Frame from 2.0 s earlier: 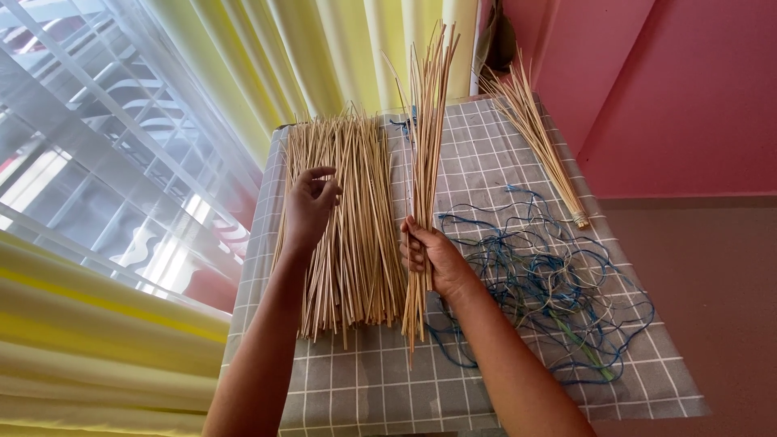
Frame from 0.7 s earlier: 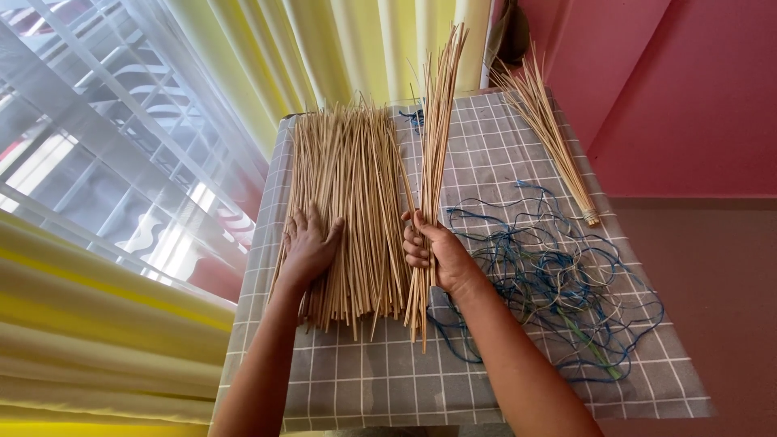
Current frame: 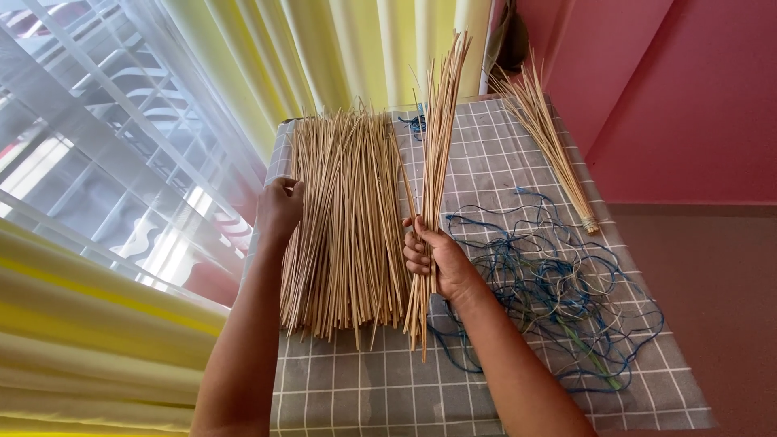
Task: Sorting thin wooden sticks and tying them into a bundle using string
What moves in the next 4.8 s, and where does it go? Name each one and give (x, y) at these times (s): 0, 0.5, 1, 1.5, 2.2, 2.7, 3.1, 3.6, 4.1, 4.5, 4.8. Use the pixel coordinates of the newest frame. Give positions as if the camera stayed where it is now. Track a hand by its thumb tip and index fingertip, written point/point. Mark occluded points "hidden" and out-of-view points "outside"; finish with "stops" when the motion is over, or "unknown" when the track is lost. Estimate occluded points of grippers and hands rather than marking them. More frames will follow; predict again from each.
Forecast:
bundle of thin wooden sticks: (432, 192) (435, 193) (436, 183) (438, 178) (452, 191) (451, 195) (442, 192) (452, 190) (452, 188) (428, 185) (438, 189)
left hand: (303, 184)/(298, 186) (299, 149)/(296, 150) (402, 138)/(399, 141) (397, 140)/(396, 146) (390, 342)/(365, 338) (345, 354)/(338, 369) (382, 294)/(384, 306) (394, 240)/(383, 248) (376, 218)/(373, 225) (407, 207)/(406, 215) (388, 218)/(384, 222)
right hand: (418, 217)/(403, 224) (419, 216)/(404, 222) (435, 208)/(407, 216) (420, 217)/(414, 228) (431, 216)/(429, 222) (432, 215)/(428, 220) (424, 218)/(414, 224) (426, 215)/(420, 222) (434, 212)/(425, 219) (416, 219)/(412, 234) (420, 215)/(412, 225)

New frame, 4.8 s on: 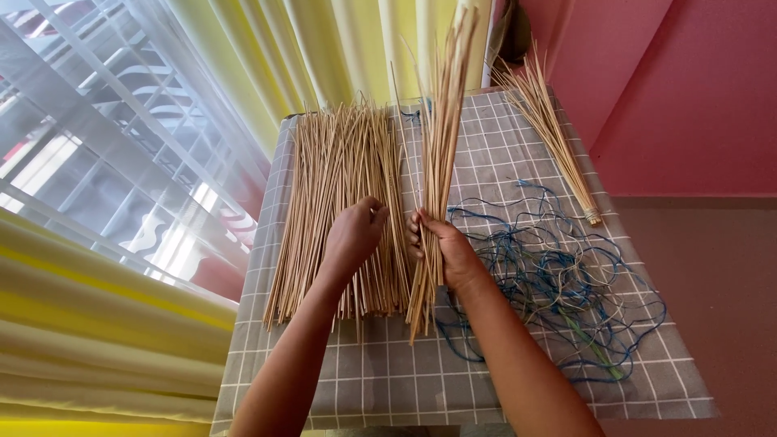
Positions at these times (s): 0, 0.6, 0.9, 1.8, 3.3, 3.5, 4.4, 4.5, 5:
bundle of thin wooden sticks: (436, 182) (448, 186) (450, 189) (444, 193) (445, 184) (449, 189) (441, 192) stops
left hand: (387, 212)/(383, 216) (377, 220)/(372, 226) (371, 195)/(372, 203) (381, 230)/(373, 231) (385, 219)/(377, 225) (381, 198)/(376, 205) (345, 219)/(334, 223) (346, 223)/(334, 231) (341, 202)/(337, 205)

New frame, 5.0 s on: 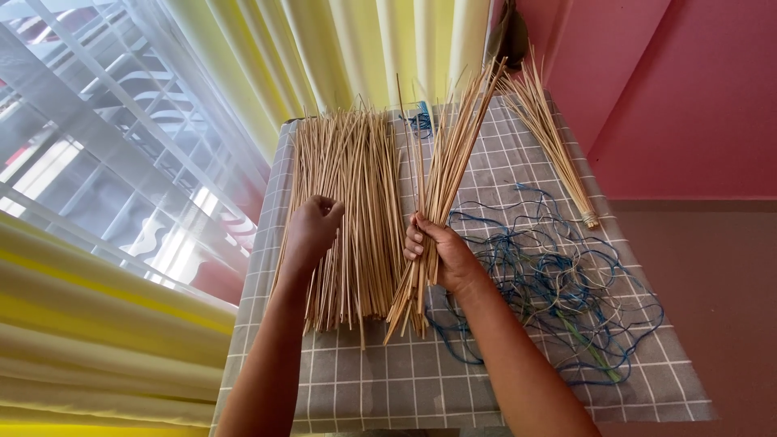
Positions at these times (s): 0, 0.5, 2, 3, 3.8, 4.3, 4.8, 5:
bundle of thin wooden sticks: (439, 197) (424, 183) (430, 186) (435, 193) (449, 194) (449, 186) (452, 180) (437, 180)
left hand: (340, 205)/(337, 209) (397, 196)/(401, 202) (366, 214)/(354, 223) (345, 220)/(338, 226) (379, 168)/(374, 172) (373, 150)/(370, 153) (379, 56)/(379, 61) (400, 62)/(399, 67)
right hand: (416, 214)/(409, 221) (408, 219)/(403, 227) (413, 212)/(408, 224) (419, 213)/(413, 223) (427, 209)/(422, 217) (428, 208)/(421, 217) (439, 201)/(415, 201) (426, 208)/(402, 213)

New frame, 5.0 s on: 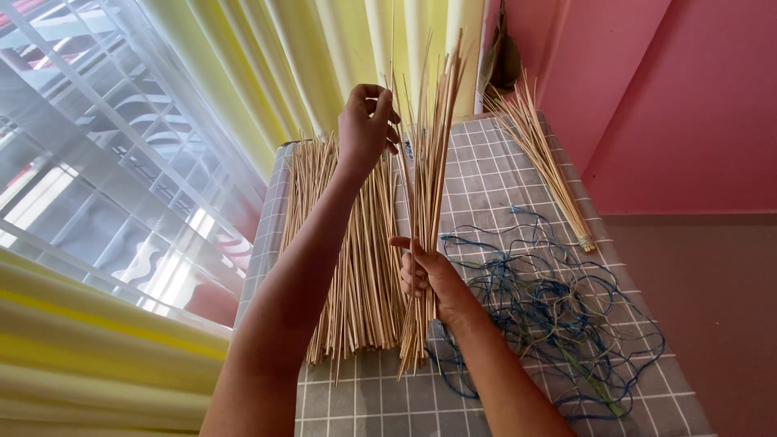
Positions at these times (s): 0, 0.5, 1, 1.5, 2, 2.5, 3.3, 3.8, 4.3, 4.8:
bundle of thin wooden sticks: (427, 209) (443, 211) (463, 217) (469, 216) (474, 213) (473, 217) (471, 217) (467, 219) (415, 202) (380, 223)
left hand: (387, 93)/(386, 98) (404, 148)/(398, 146) (403, 234)/(408, 231) (410, 250)/(407, 244) (404, 291)/(397, 284) (421, 397)/(403, 311) (402, 387)/(399, 309) (385, 368)/(373, 299) (374, 240)/(372, 204) (424, 316)/(431, 296)
right hand: (416, 237)/(392, 242) (422, 236)/(414, 244) (445, 228)/(438, 234) (456, 226)/(452, 230) (459, 225)/(457, 228) (460, 226)/(459, 228) (457, 227)/(455, 231) (452, 230)/(451, 234) (388, 252)/(386, 264) (370, 358)/(377, 352)

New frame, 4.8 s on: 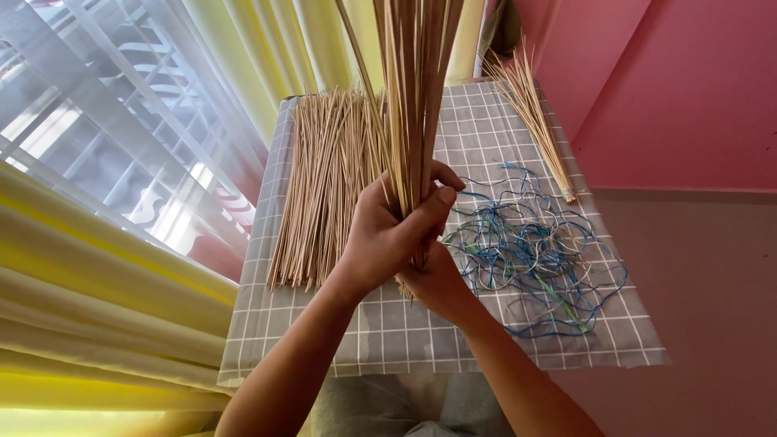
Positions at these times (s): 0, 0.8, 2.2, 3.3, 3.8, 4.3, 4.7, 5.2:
bundle of thin wooden sticks: (410, 140) (404, 164) (414, 180) (396, 183) (392, 183) (400, 184) (394, 187) (411, 187)
left hand: (453, 192)/(457, 183) (443, 227)/(437, 229) (449, 221)/(422, 254) (427, 217)/(414, 249) (424, 215)/(412, 248) (435, 219)/(416, 256) (429, 223)/(412, 264) (442, 233)/(415, 265)
right hand: (387, 267)/(393, 264) (380, 279)/(385, 253) (385, 286)/(383, 270) (387, 286)/(385, 269) (387, 286)/(384, 271) (383, 285)/(381, 272) (374, 276)/(380, 260) (378, 273)/(382, 252)

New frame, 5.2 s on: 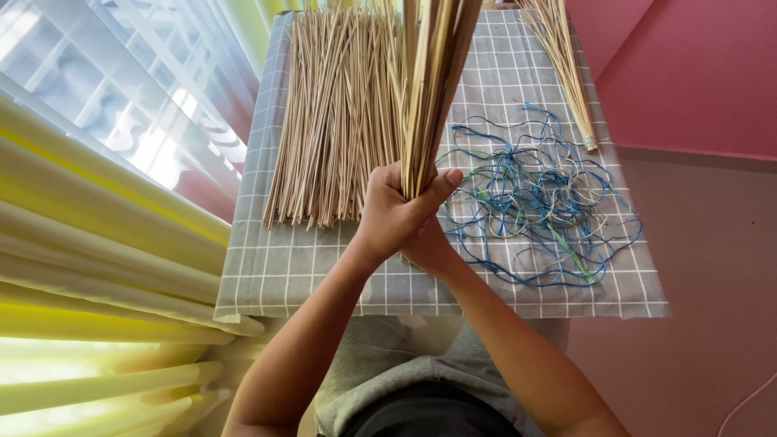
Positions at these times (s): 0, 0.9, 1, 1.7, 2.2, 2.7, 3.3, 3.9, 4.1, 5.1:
bundle of thin wooden sticks: (422, 121) (404, 123) (415, 117) (397, 105) (413, 111) (413, 115) (431, 117) (423, 112) (422, 116) (413, 126)
left hand: (463, 172)/(427, 208) (447, 167)/(420, 209) (455, 171)/(422, 209) (451, 157)/(423, 211) (460, 172)/(431, 222) (456, 174)/(429, 221) (467, 177)/(434, 211) (456, 163)/(431, 201) (461, 164)/(434, 205) (454, 167)/(432, 207)
right hand: (378, 219)/(382, 198) (382, 233)/(381, 218) (385, 235)/(384, 222) (376, 234)/(376, 232) (388, 235)/(388, 229) (383, 231)/(390, 239) (385, 230)/(381, 225) (385, 226)/(383, 222) (383, 228)/(381, 224) (378, 230)/(379, 227)

